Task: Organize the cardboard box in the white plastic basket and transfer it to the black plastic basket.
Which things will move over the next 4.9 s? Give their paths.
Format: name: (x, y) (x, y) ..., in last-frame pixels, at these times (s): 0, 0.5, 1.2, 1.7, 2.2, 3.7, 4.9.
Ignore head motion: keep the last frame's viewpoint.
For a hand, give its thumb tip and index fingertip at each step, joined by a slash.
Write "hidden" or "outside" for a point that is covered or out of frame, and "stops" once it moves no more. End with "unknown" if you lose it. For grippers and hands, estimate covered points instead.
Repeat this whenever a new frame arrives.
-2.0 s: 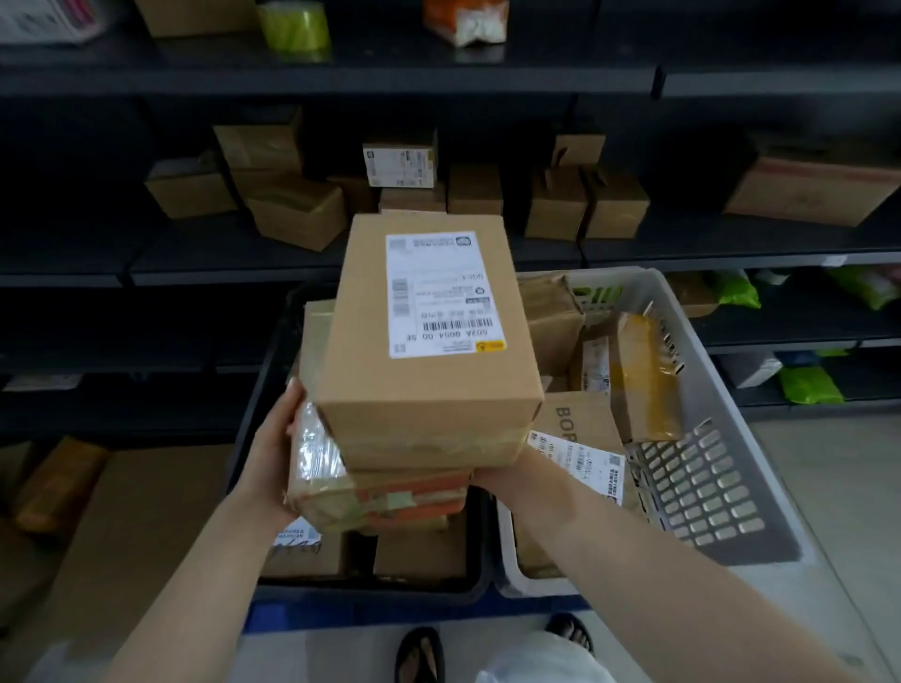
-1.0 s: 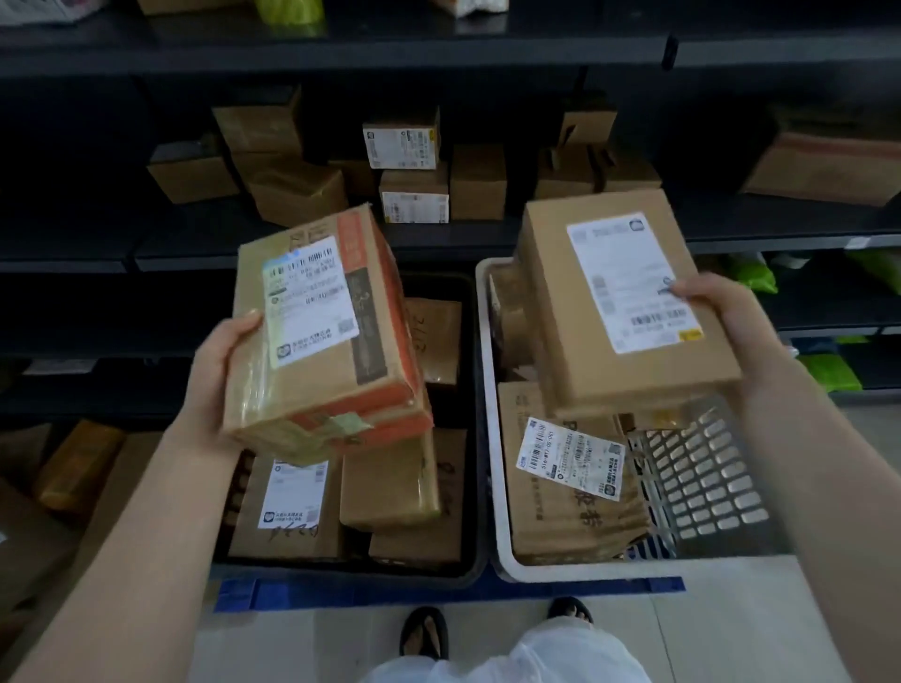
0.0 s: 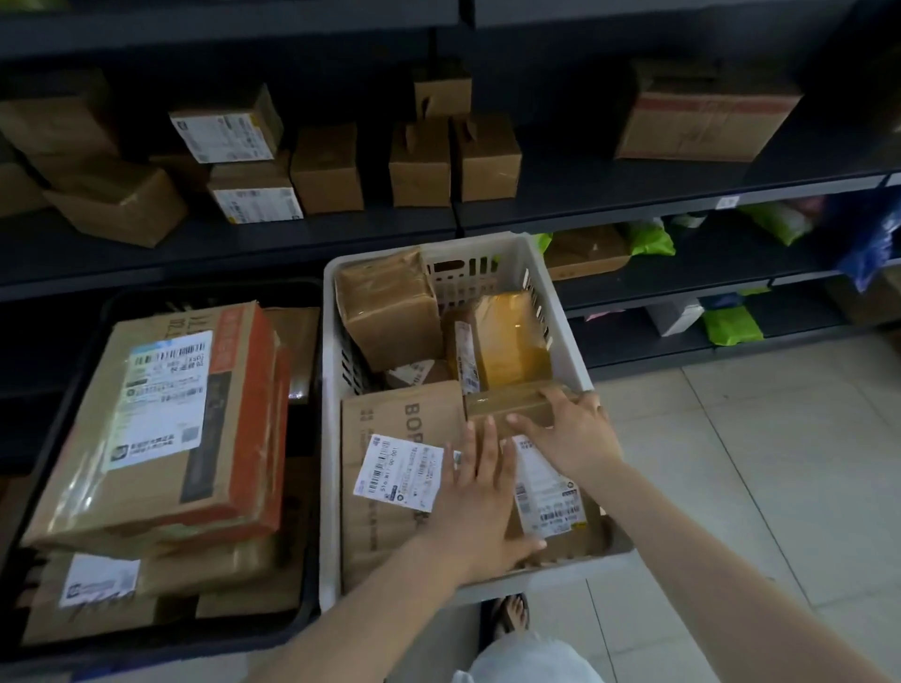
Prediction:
cardboard box with yellow tape: (503, 342) (502, 345) (517, 195) (523, 259) (506, 284) (543, 456) (536, 482)
left hand: (544, 523)/(507, 424) (537, 438)/(500, 389) (508, 469)/(517, 408) (519, 533)/(524, 471) (494, 496)/(470, 417) (514, 451)/(501, 440) (391, 427)/(378, 401)
right hand: (509, 413)/(544, 390) (481, 347)/(521, 300) (522, 176)/(589, 132) (539, 226)/(598, 185) (525, 249)/(580, 201) (528, 375)/(548, 349) (403, 319)/(374, 243)

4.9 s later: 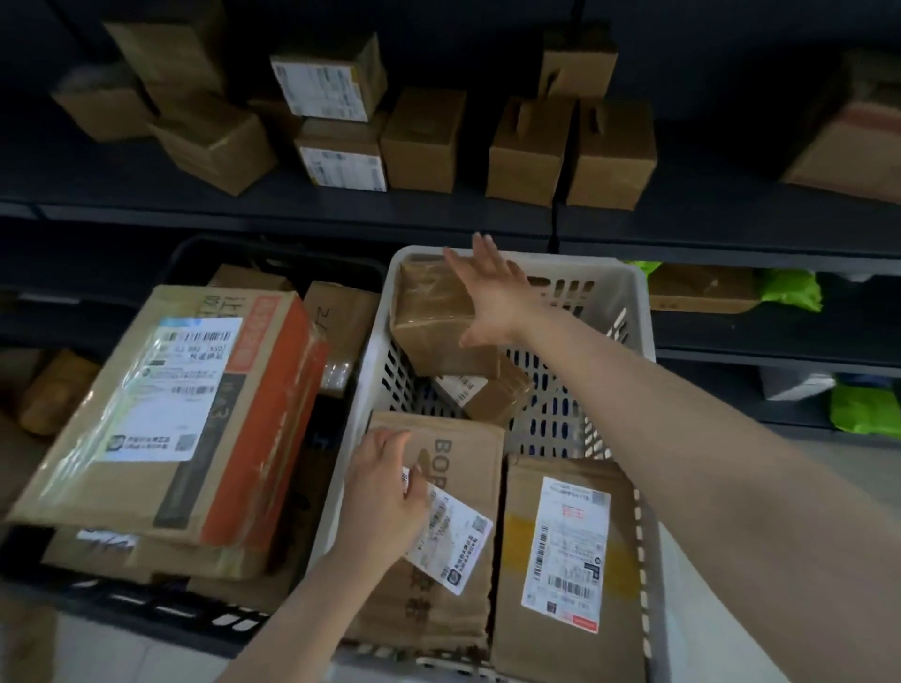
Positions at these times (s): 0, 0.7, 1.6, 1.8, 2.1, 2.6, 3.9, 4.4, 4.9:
cardboard box with orange stripe: (183, 415) (183, 415) (183, 415) (183, 415) (183, 415) (183, 415) (183, 415) (200, 419) (357, 275)
worn brown box with clear tape: (443, 317) (525, 305) (384, 255) (376, 257) (421, 272) (568, 328) (543, 371) (472, 406) (472, 406)
small brown box with white label: (481, 387) hidden (465, 362) (449, 350) (438, 368) stops
left hand: (417, 464)/(411, 429) (472, 342)/(453, 338) (424, 342)/(327, 315) (417, 347)/(322, 316) (444, 367)/(362, 304) (519, 408)/(550, 380) (518, 375)/(533, 358) (225, 301)/(191, 251) (257, 234)/(261, 206)
right hand: (463, 339)/(452, 244) (579, 321)/(589, 285) (475, 386)/(505, 393) (460, 389)/(472, 399) (481, 384)/(480, 362) (578, 335)/(608, 314) (553, 402)/(547, 398) (184, 322)/(238, 337) (389, 284)/(399, 267)

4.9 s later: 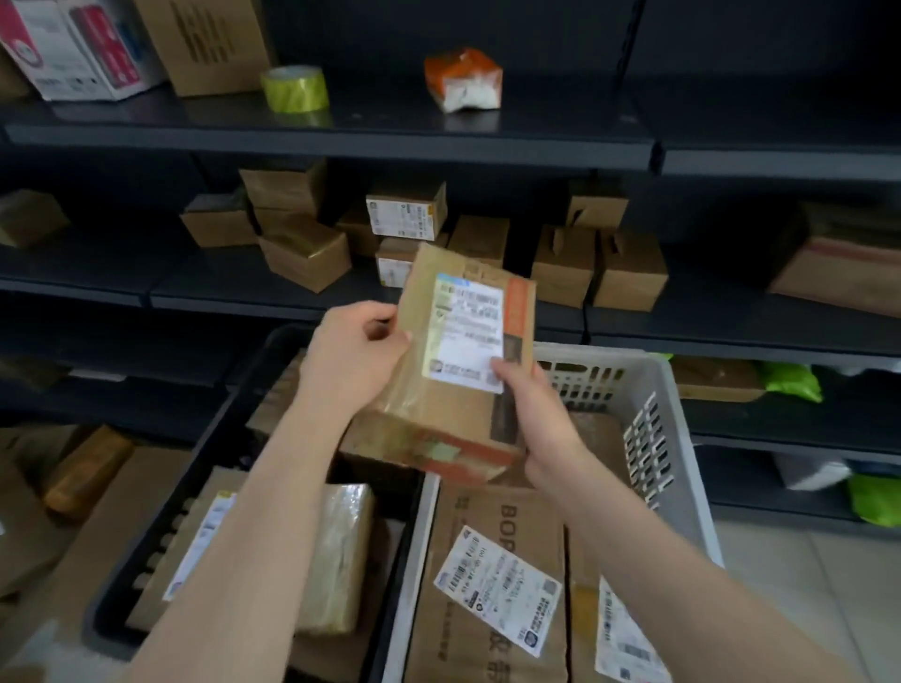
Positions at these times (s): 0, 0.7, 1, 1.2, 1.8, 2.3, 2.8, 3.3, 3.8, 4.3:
cardboard box with orange stripe: (450, 359) (607, 435) (605, 433) (610, 439) stops
small box with glossy tape: (327, 556) (327, 556) (327, 556) (327, 556) (311, 449) (498, 399) (489, 404) (493, 415) stops
left hand: (408, 328)/(406, 308) (579, 467)/(592, 442) (542, 448)/(556, 430) (464, 429)/(478, 401) (306, 468)/(297, 449) (467, 412)/(478, 420) (458, 458)/(459, 413) (439, 513)/(413, 479) (439, 528)/(424, 495) (424, 615)/(419, 557)
right hand: (492, 365)/(492, 353) (600, 479)/(599, 434) (589, 463)/(591, 437) (484, 432)/(481, 420) (358, 459)/(379, 436) (533, 407)/(533, 406) (508, 431)/(523, 402) (618, 461)/(648, 416) (684, 518)/(707, 451) (569, 612)/(582, 575)

